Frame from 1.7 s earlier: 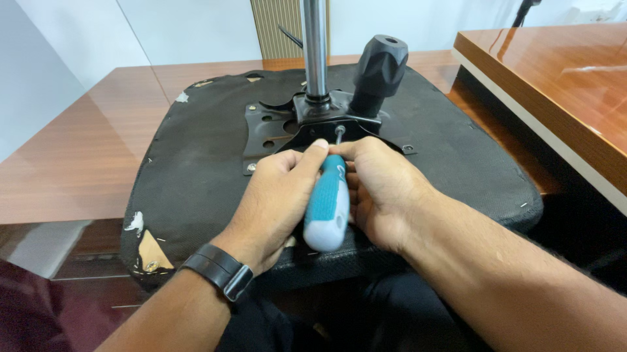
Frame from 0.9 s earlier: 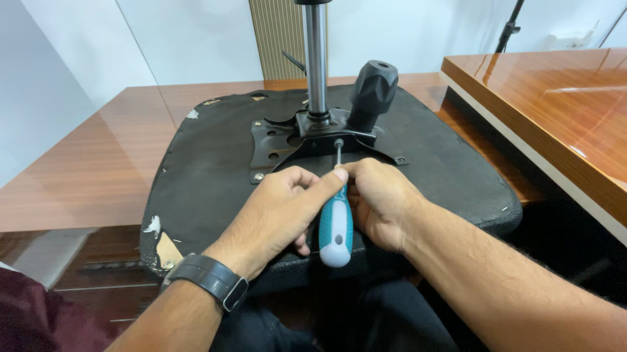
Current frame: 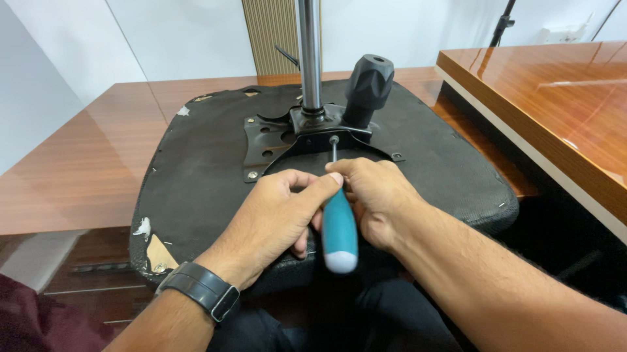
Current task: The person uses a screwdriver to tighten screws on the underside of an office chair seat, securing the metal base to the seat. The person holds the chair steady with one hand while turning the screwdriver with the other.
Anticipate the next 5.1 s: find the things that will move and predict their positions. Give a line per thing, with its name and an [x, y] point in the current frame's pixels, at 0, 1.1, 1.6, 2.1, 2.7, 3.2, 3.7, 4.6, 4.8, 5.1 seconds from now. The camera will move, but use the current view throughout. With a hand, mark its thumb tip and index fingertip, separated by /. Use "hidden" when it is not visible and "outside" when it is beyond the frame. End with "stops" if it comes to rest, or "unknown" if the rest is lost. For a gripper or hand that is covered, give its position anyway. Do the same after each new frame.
teal and grey screwdriver: [338, 215] [343, 214] [343, 217] [348, 220] [348, 220] [329, 210] [332, 217] [322, 213] [324, 217] [314, 215]
left hand: [335, 178]/[332, 196] [339, 177]/[336, 228] [335, 180]/[335, 228] [334, 182]/[338, 225] [340, 185]/[333, 226] [328, 174]/[327, 217] [324, 171]/[319, 207] [324, 166]/[314, 209] [324, 174]/[314, 212] [322, 175]/[318, 199]
right hand: [333, 164]/[334, 180] [329, 157]/[325, 174] [333, 160]/[328, 171] [332, 164]/[325, 177] [336, 160]/[327, 175] [324, 152]/[324, 172] [331, 161]/[324, 178] [324, 159]/[324, 176] [329, 161]/[328, 174] [322, 160]/[320, 173]

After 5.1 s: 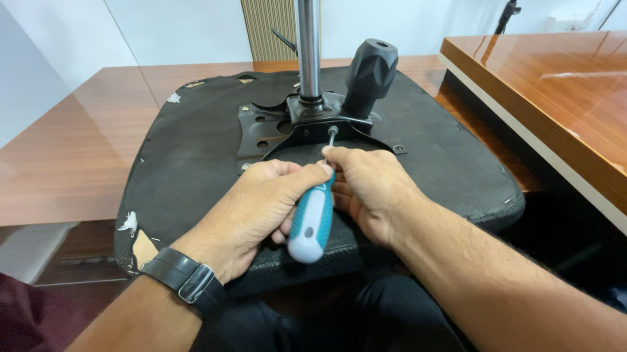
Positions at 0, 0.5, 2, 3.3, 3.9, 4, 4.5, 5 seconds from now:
teal and grey screwdriver: [315, 207] [328, 208] [322, 208] [325, 208] [330, 197] [337, 202] [325, 206] [329, 207]
left hand: [325, 164]/[319, 190] [313, 159]/[313, 195] [325, 168]/[316, 182] [325, 167]/[313, 207] [321, 150]/[313, 186] [321, 160]/[325, 198] [335, 167]/[318, 226] [330, 172]/[319, 218]

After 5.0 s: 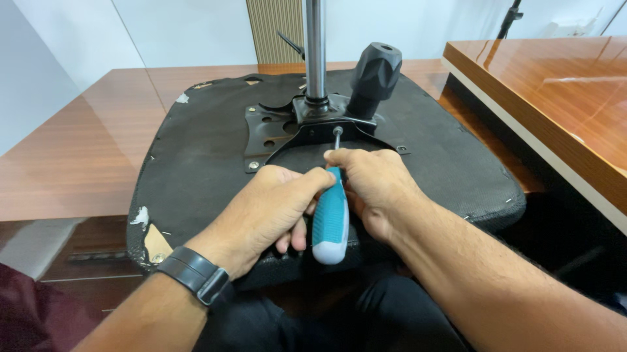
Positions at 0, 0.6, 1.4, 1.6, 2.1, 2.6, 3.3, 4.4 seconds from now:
left hand: [333, 171]/[322, 215] [330, 165]/[316, 206] [330, 164]/[318, 212] [337, 167]/[324, 213] [339, 165]/[339, 220] [336, 166]/[324, 212] [343, 166]/[324, 219] [333, 163]/[319, 211]

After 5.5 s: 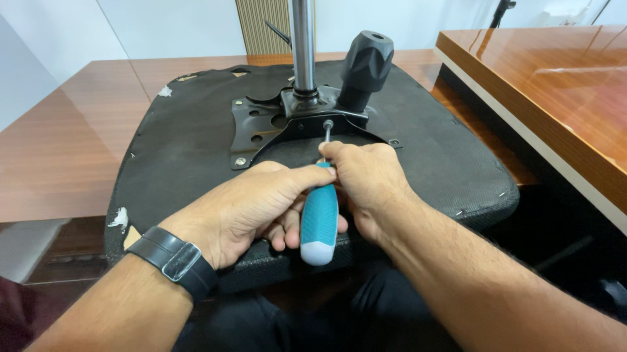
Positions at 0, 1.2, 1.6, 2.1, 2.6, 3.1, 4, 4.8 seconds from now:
teal and grey screwdriver: [320, 203] [332, 198] [321, 192] [319, 195] [309, 195] [328, 190] [333, 196] [333, 199]
left hand: [329, 166]/[326, 221] [326, 161]/[316, 206] [320, 158]/[316, 205] [325, 153]/[317, 207] [335, 155]/[337, 203] [327, 152]/[322, 204] [330, 159]/[328, 197] [338, 173]/[330, 187]
right hand: [321, 142]/[320, 162] [328, 139]/[323, 159] [319, 140]/[317, 159] [317, 147]/[317, 160] [313, 145]/[314, 161] [328, 137]/[325, 161] [325, 142]/[325, 163] [337, 153]/[330, 161]

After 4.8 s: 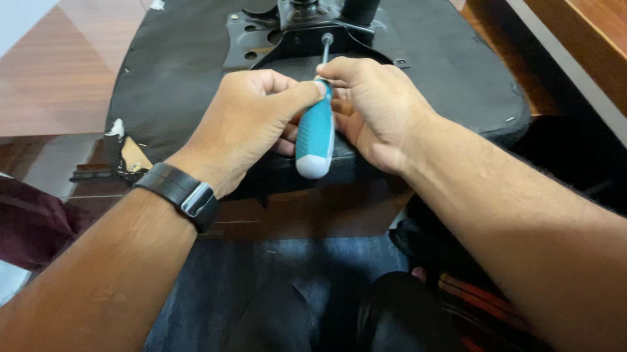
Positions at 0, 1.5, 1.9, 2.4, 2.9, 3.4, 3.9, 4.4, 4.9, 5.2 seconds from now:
teal and grey screwdriver: [316, 117] [354, 122] [377, 106] [359, 105] [252, 33] outside hidden hidden hidden outside
left hand: [320, 87]/[315, 104] [279, 112]/[264, 107] [263, 170]/[246, 123] [264, 191]/[248, 122] [256, 177]/[252, 135] [229, 115]/[264, 113] [227, 153]/[228, 116] [240, 98]/[274, 79] [253, 97]/[258, 116] [262, 51]/[273, 82]
right hand: [323, 64]/[318, 76] [345, 141]/[364, 133] [369, 156]/[404, 105] [344, 158]/[387, 93] [254, 49]/[282, 61] unknown

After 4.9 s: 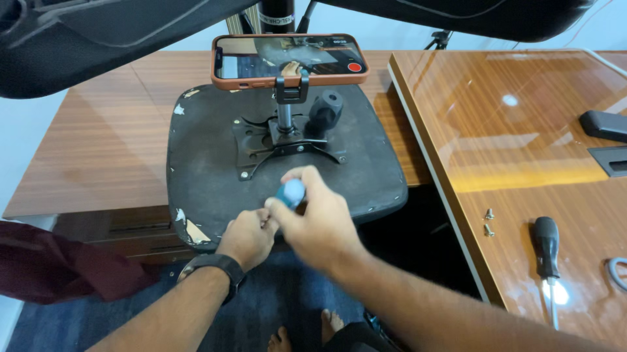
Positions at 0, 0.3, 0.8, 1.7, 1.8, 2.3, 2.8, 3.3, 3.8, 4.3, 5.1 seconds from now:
teal and grey screwdriver: [287, 198] [293, 167] [280, 154] [289, 152] [293, 151] [291, 148] [285, 142] [283, 144] [292, 154] [292, 161] [293, 165]
left hand: [276, 219]/[274, 219] [279, 204]/[279, 206] [281, 182]/[282, 187] [290, 178]/[281, 164] [290, 177]/[286, 161] [282, 173]/[286, 171] [285, 170]/[280, 164] [288, 167]/[277, 161] [290, 178]/[289, 163] [292, 183]/[286, 168] [294, 184]/[288, 173]
right hand: [271, 203]/[289, 183] [286, 164]/[291, 155] [277, 160]/[279, 141] [280, 150]/[294, 138] [283, 145]/[294, 141] [287, 144]/[297, 145] [276, 136]/[300, 123] [270, 131]/[291, 132] [285, 143]/[293, 140] [291, 153]/[301, 151] [296, 159]/[300, 153]

